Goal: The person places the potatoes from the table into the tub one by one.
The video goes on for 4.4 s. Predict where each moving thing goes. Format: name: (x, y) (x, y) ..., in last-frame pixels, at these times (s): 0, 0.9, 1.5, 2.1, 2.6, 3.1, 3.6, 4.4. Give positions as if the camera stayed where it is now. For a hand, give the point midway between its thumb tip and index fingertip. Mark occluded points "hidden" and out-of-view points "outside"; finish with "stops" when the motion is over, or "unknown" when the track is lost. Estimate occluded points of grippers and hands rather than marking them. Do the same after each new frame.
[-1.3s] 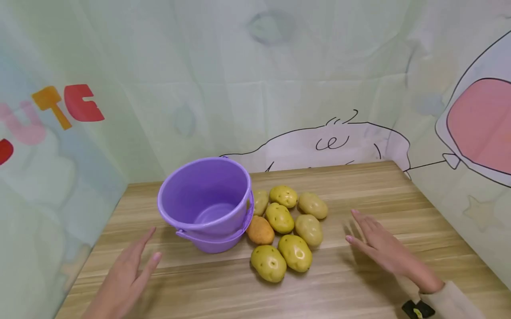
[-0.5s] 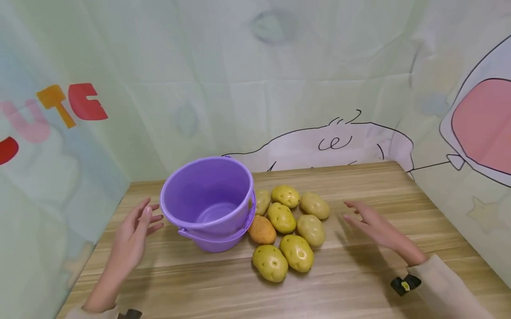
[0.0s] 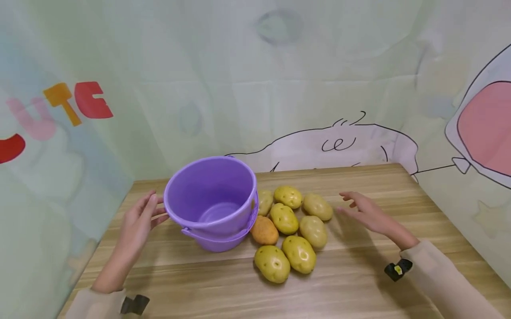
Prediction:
pale tan potato: (318, 207) (318, 207) (318, 207) (317, 206) (319, 206) (324, 200) (330, 193) (330, 184)
left hand: (149, 191) (160, 177) (164, 176) stops
right hand: (328, 199) (316, 197) (305, 198) (300, 200) (303, 200) (307, 195) (312, 189) (312, 180)

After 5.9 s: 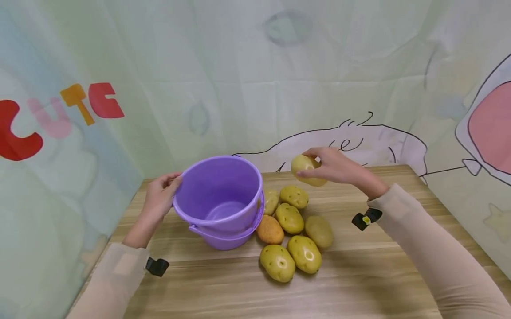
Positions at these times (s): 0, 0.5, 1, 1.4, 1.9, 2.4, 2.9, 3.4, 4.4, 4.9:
pale tan potato: (308, 170) (290, 166) (274, 165) (261, 168) (243, 175) (236, 183) (233, 186) (217, 212) stops
right hand: (289, 166) (270, 163) (255, 161) (242, 164) (224, 173) (218, 180) (217, 184) (221, 184) (237, 177) (256, 177)

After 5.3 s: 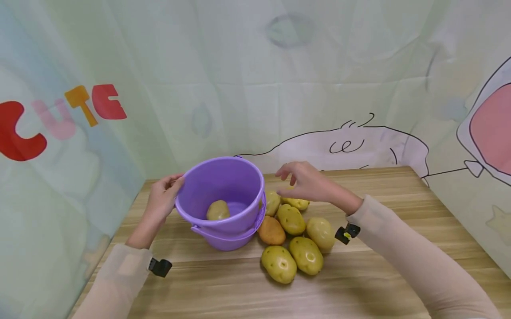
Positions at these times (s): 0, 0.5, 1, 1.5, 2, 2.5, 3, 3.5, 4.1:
pale tan potato: (321, 233) (321, 233) (321, 233) (321, 233) (321, 233) (321, 233) (320, 232) (321, 230) (319, 219)
right hand: (267, 184) (276, 191) (286, 200) (292, 211) (295, 218) (297, 223) (299, 226) (300, 224) (300, 215)

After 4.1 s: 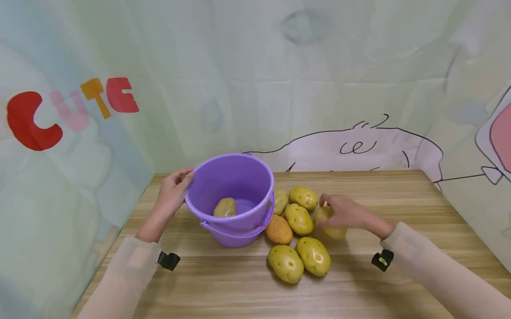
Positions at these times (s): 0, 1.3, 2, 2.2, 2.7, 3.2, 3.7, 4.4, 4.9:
pale tan potato: (330, 221) (330, 197) (322, 189) (318, 186) (305, 178) (292, 174) (276, 171) (258, 174) (254, 178)
right hand: (308, 215) (306, 191) (299, 183) (294, 180) (282, 172) (269, 169) (254, 167) (235, 169) (231, 173)

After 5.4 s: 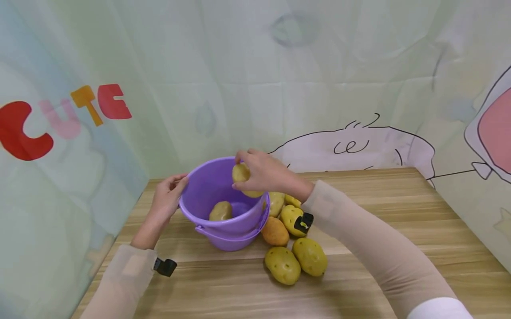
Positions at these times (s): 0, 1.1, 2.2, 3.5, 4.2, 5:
pale tan potato: (248, 180) (242, 211) stops
right hand: (227, 175) (251, 170) (274, 179) (280, 191) (281, 194) (282, 187)

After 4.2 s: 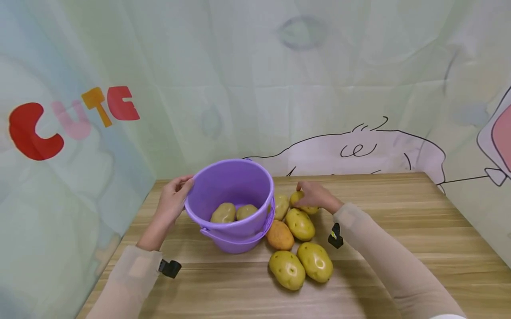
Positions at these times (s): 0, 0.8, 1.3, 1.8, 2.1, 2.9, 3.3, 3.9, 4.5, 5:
yellow spotted potato: (305, 202) (307, 196) (308, 189) (306, 181) (304, 175) (290, 165) (277, 164) (259, 169) (246, 173) (243, 175)
right hand: (286, 197) (287, 190) (290, 183) (288, 175) (285, 169) (270, 160) (258, 159) (239, 165) (227, 168) (223, 171)

